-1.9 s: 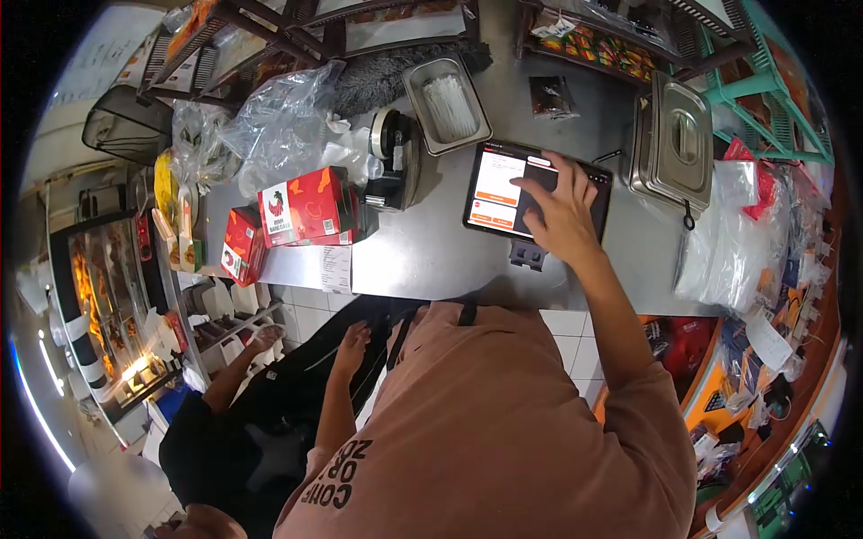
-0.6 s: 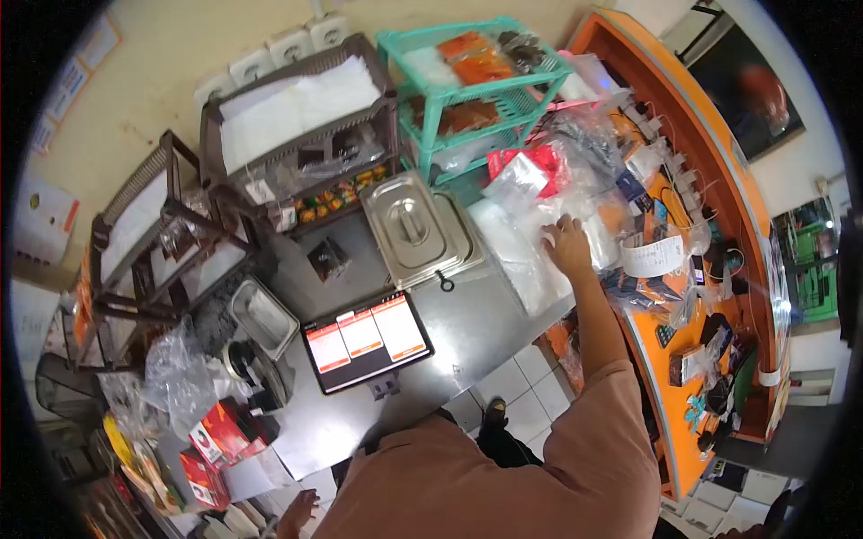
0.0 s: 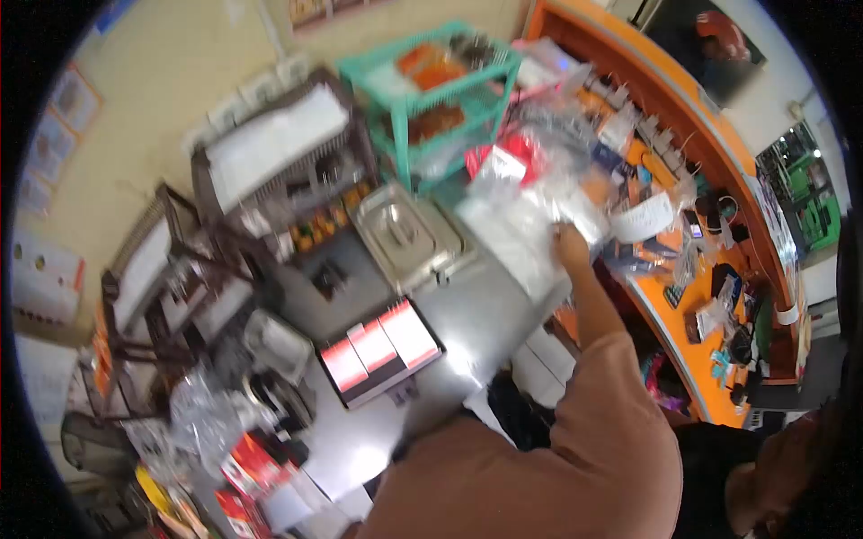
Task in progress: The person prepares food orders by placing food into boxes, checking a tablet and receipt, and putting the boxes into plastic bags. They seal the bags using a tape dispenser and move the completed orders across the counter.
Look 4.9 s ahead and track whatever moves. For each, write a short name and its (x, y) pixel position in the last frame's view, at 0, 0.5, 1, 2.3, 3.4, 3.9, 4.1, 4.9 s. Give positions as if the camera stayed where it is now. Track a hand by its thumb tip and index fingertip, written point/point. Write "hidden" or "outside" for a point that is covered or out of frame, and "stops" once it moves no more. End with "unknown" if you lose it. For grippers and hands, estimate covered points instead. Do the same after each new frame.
clear plastic carrier bag: hidden hidden hidden (562, 201) (594, 129) (404, 457) (342, 496) (302, 531)
left hand: (346, 503)/(350, 498) (340, 495)/(343, 490) (357, 527)/(358, 522) (363, 529)/(358, 523) (345, 523)/(335, 505) (385, 497)/(356, 459) (305, 528)/(281, 492) (296, 538)/(294, 534)
right hand: (556, 235)/(554, 225) (557, 224)/(563, 210) (552, 227)/(561, 209) (555, 173)/(558, 158) (622, 71)/(638, 76) (376, 414)/(394, 420) (370, 441)/(378, 444) (335, 538)/(332, 523)

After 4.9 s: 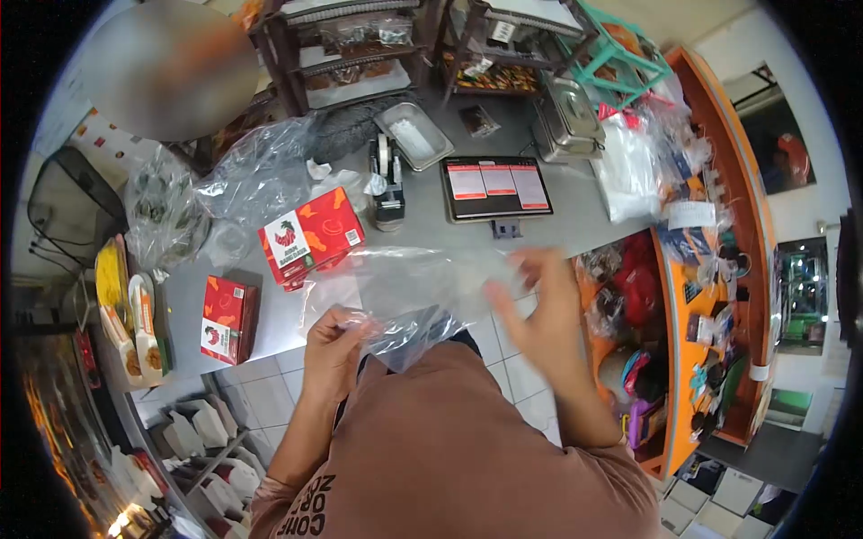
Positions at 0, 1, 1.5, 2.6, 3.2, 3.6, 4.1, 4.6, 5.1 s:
clear plastic carrier bag: (411, 294) (441, 329) (370, 333) (324, 415) (342, 308) (329, 313) (328, 318) (307, 344) (296, 339)
red food box with rooster logo: (311, 232) (311, 232) (311, 232) (288, 368) (335, 321) (332, 319) (332, 319) (315, 344) hidden
red food box with rooster logo: (318, 267) (318, 267) (318, 267) (318, 267) (318, 267) (301, 254) (297, 245) (285, 309) (319, 349)
left hand: (366, 322)/(365, 316) (341, 350)/(360, 365) (353, 361)/(320, 329) (277, 399)/(304, 389) (293, 316)/(277, 296) (295, 319)/(249, 309) (271, 341)/(252, 316) (269, 326)/(289, 317) (262, 315)/(269, 291)
right hand: (486, 294)/(510, 259) (491, 307)/(511, 304) (377, 345)/(379, 336) (330, 399)/(274, 329) (342, 351)/(308, 313) (324, 270)/(280, 239) (305, 271)/(251, 236) (300, 363)/(271, 287) (346, 375)/(283, 336)

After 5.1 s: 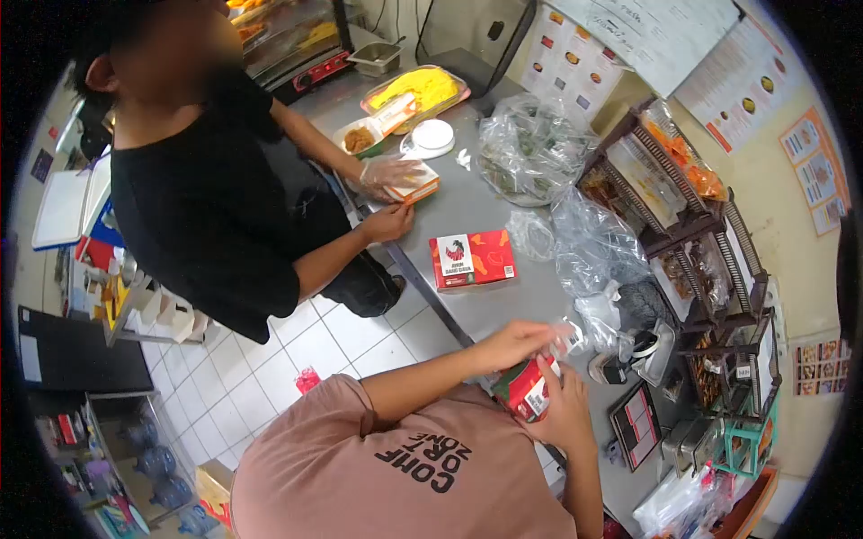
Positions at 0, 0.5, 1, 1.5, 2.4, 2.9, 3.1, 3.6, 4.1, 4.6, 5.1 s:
clear plastic carrier bag: (537, 367) (554, 385) (561, 384) (556, 395) (542, 385) (564, 381) (561, 375) (554, 374) (570, 387) (571, 371) (567, 440)
red food box with rooster logo: (531, 387) (553, 382) (566, 379) (569, 391) (562, 388) (590, 393) (599, 380) (591, 385) (591, 387) (591, 387) hidden
red food box with rooster logo: (472, 259) (472, 259) (472, 259) (472, 259) (472, 259) (472, 259) (472, 259) (472, 259) (481, 251) (632, 406) (598, 373)
left hand: (546, 330)/(562, 327) (542, 371)/(529, 341) (545, 368)/(543, 329) (547, 372)/(561, 341) (540, 360)/(558, 331) (563, 349)/(564, 318) (543, 323)/(525, 316) (536, 341)/(532, 316) (480, 283)/(493, 228) (607, 455)/(647, 385) (598, 424)/(606, 363)
right hand: (516, 416)/(539, 358) (589, 403)/(590, 405) (609, 402)/(614, 401) (612, 399)/(598, 406) (580, 414)/(571, 411) (614, 385)/(629, 366) (550, 400)/(558, 375) (554, 404)/(565, 365) (593, 451)/(600, 430) (590, 462)/(591, 454) (581, 470)/(585, 463)

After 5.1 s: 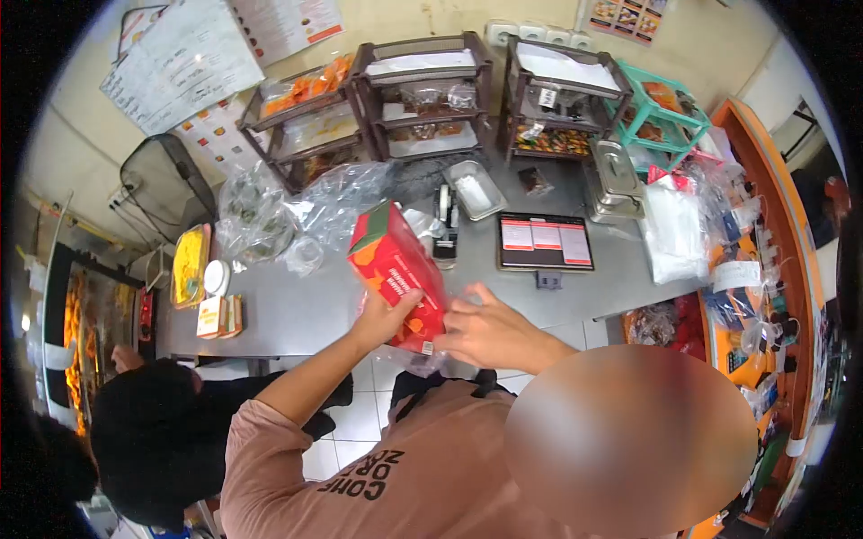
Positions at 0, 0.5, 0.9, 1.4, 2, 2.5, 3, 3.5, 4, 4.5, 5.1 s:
clear plastic carrier bag: (429, 344) (428, 312) (383, 309) (383, 309) (383, 307) (403, 314) (380, 305) (380, 305) (377, 302) (344, 291) (384, 294)
red food box with rooster logo: (399, 276) (399, 302) (385, 314) (385, 314) (385, 314) (385, 314) (385, 314) (385, 314) (382, 316) (351, 305) (381, 309)
thin clear plastic glove: hidden hidden hidden hidden (389, 232) (386, 196) hidden hidden hidden hidden hidden
thin clear plastic glove: hidden hidden hidden hidden hidden hidden (386, 236) (372, 215) (372, 268) hidden hidden
left hand: (427, 308)/(398, 263) (377, 339)/(411, 285) (352, 249)/(355, 234) (336, 204)/(336, 182) (375, 313)/(380, 296) (401, 272)/(391, 263) (301, 284)/(309, 262) (293, 276)/(290, 265) (328, 270)/(331, 268) (313, 268)/(318, 259) (312, 282)/(309, 270)
right hand: (457, 353)/(449, 345) (456, 335)/(456, 327) (446, 309)/(442, 278) (504, 320)/(502, 309) (405, 230)/(413, 229) (396, 177)/(403, 175) (405, 240)/(404, 231) (386, 192)/(381, 188) (399, 269)/(404, 269) (377, 256)/(377, 251) (416, 284)/(423, 286)

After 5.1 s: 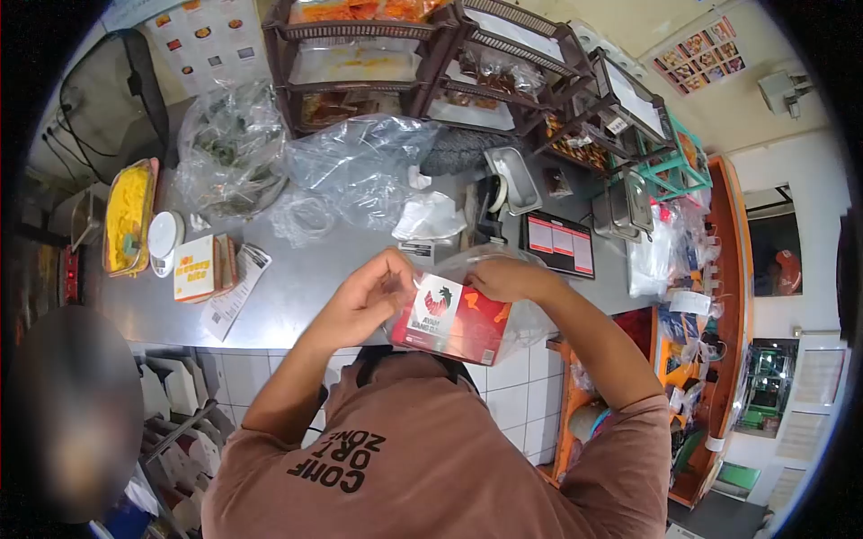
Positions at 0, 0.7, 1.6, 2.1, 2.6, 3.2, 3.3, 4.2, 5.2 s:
clear plastic carrier bag: (469, 307) (455, 307) (432, 282) (484, 263) (533, 302) (453, 263) (445, 274) (476, 278) (508, 253)
red food box with rooster logo: (452, 319) (450, 316) (420, 273) (458, 254) (522, 306) (423, 261) (414, 272) (460, 280) (483, 259)
left hand: (404, 298)/(408, 284) (399, 284)/(398, 249) (471, 275)/(420, 245) (424, 229)/(420, 228) (531, 291)/(528, 260) (471, 226)/(462, 233) (496, 266)/(488, 252) (495, 284)/(483, 268) (418, 240)/(393, 229)
right hand: (471, 285)/(469, 283) (513, 334)/(525, 302) (440, 289)/(432, 268) (565, 251)/(554, 222) (481, 248)/(451, 218) (450, 306)/(442, 275) (484, 312)/(467, 282) (479, 280)/(453, 236) (573, 272)/(564, 257)

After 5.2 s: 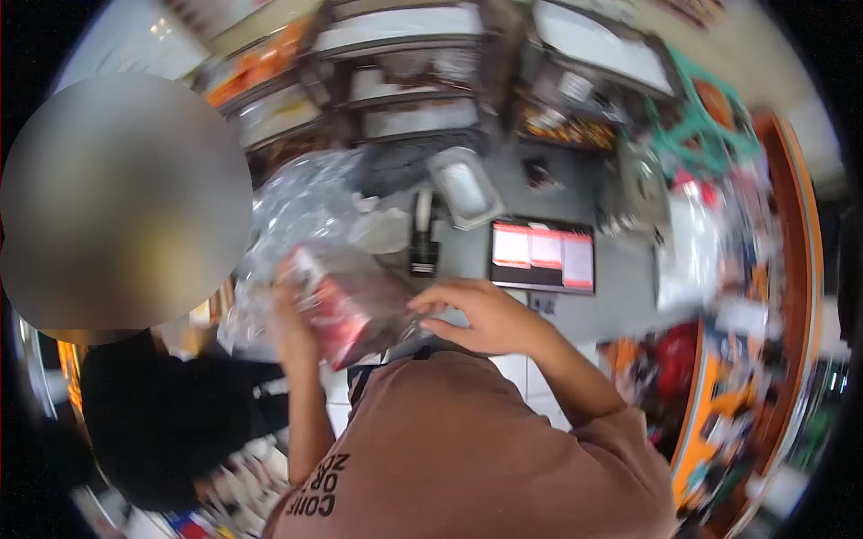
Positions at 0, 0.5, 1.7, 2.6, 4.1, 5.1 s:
clear plastic carrier bag: (348, 305) (405, 365) (352, 333) (337, 333) (323, 352) (321, 342)
red food box with rooster logo: (337, 307) (399, 365) (349, 327) (342, 325) (326, 347) (328, 342)
left hand: (287, 291)/(286, 277) (415, 372)/(423, 348) (320, 311)/(316, 299) (325, 352)/(318, 350) (310, 343)/(303, 339) (311, 347)/(294, 313)
right hand: (429, 325)/(422, 305) (300, 256)/(293, 237) (438, 175)/(439, 179) (402, 253)/(402, 239) (319, 361)/(325, 346) (325, 347)/(321, 342)

